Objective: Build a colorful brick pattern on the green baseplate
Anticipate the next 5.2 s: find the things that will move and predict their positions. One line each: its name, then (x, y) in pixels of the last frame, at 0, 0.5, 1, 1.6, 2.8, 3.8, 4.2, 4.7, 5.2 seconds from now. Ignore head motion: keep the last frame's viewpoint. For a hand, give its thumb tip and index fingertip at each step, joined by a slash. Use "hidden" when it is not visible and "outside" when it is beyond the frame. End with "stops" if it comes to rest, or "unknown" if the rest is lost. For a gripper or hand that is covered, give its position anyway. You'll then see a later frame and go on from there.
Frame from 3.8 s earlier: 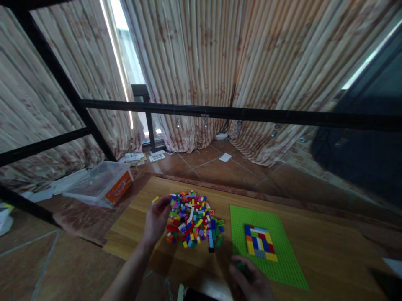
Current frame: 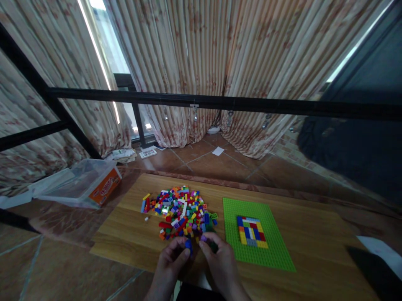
dark green brick: (213, 246) (215, 240) (249, 257) (268, 266) (273, 271) (261, 220) (261, 219) (260, 221) (265, 218)
blue brick: (188, 245) (196, 249) (219, 253) (217, 219) (222, 228) stops
left hand: (192, 250)/(190, 246) (200, 256)/(199, 248) (220, 254)/(221, 244) (218, 223)/(220, 213) (221, 230)/(224, 223) (222, 230)/(225, 224) stops
right hand: (200, 241)/(198, 239) (207, 238)/(206, 228) (250, 258)/(245, 241) (269, 269)/(267, 250) (269, 275)/(266, 263) (259, 221)/(257, 215) (257, 222)/(256, 215) (260, 227)/(254, 217) (267, 223)/(261, 212)

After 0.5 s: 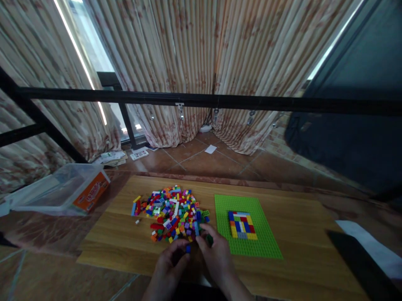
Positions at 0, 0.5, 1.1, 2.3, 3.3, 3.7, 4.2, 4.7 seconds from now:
dark green brick: (207, 237) (240, 250) (257, 257) (262, 262) (250, 214) (251, 213) (250, 215) (254, 212)
blue brick: (188, 248) (211, 250) (208, 217) (214, 226) stops
left hand: (192, 255)/(192, 247) (212, 250)/(213, 241) (210, 220)/(211, 211) (213, 227)/(216, 220) stops
right hand: (199, 236)/(198, 226) (240, 251)/(236, 236) (257, 260)/(257, 242) (259, 266)/(256, 255) (249, 216)/(248, 210) (247, 216)/(247, 210) (250, 221)/(245, 212) (256, 217)/(251, 206)

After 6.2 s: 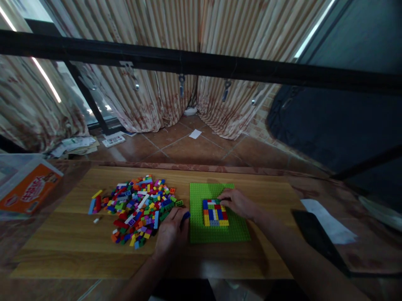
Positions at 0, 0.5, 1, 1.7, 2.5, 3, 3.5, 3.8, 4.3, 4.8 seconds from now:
blue brick: (186, 216) (185, 216) (183, 216) (218, 209) (210, 233) (192, 241) (167, 240) (169, 240) (180, 239) (228, 210)
left hand: (186, 218)/(190, 212) (186, 219)/(189, 213) (184, 219)/(187, 211) (220, 215)/(218, 206) (210, 232)/(211, 224) (189, 241)/(192, 237) (165, 246)/(171, 236) (166, 244)/(173, 235) (179, 240)/(181, 233) (190, 242)/(194, 234)
right hand: (221, 202)/(217, 205) (228, 202)/(224, 192) (258, 215)/(253, 211) (262, 214)/(255, 211) (262, 216)/(257, 213) (201, 260)/(197, 242) (170, 220)/(161, 219) (169, 218)/(161, 217) (183, 252)/(173, 237) (230, 217)/(226, 206)

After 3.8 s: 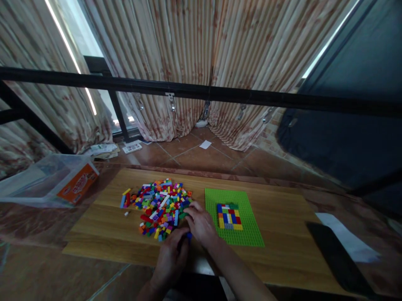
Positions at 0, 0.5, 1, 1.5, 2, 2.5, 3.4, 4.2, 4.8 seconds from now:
blue brick: (188, 236) (198, 235) (242, 214) (238, 212) stops
left hand: (187, 239)/(192, 231) (198, 235)/(200, 231) (208, 239)/(210, 233) (207, 240)/(210, 235) (206, 241)/(210, 236) (207, 241)/(210, 236) (192, 215)/(197, 209) (180, 204)/(184, 198) (188, 213)/(193, 208)
right hand: (188, 217)/(181, 215) (201, 247)/(193, 232) (244, 220)/(239, 210) (241, 217)/(238, 207) (238, 208)/(238, 205) (237, 209)/(236, 207) (270, 214)/(266, 210) (271, 214)/(267, 211) unknown

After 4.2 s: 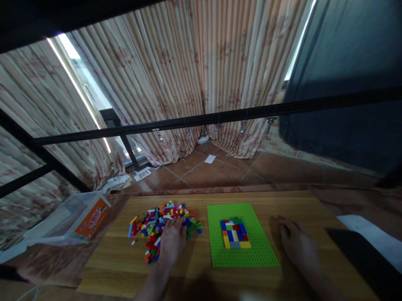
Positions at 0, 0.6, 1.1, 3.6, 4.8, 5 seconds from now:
small light blue brick: hidden hidden hidden (178, 240) (170, 233) (170, 232)
left hand: (182, 226)/(187, 219) (191, 235)/(196, 229) (167, 220)/(170, 211) (185, 244)/(180, 239) (174, 233)/(174, 228) (173, 233)/(175, 230)

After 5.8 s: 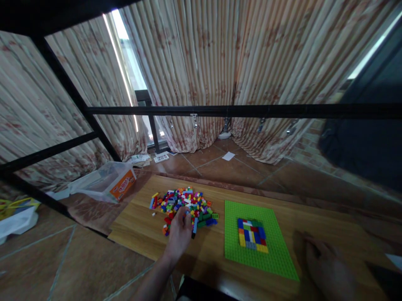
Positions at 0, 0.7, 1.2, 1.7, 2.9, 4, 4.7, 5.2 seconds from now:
small light blue brick: hidden (213, 243) (209, 250) (206, 259) hidden hidden hidden hidden
small orange brick: hidden (209, 242) (210, 277) (200, 259) hidden hidden hidden hidden
left hand: (190, 214)/(192, 215) (211, 248)/(213, 227) (213, 285)/(225, 262) (201, 264)/(206, 248) (167, 207)/(171, 207) (190, 245)/(195, 246) (174, 222)/(176, 213) (173, 218)/(174, 215)
right hand: (309, 245)/(305, 240) (252, 240)/(248, 236) unknown

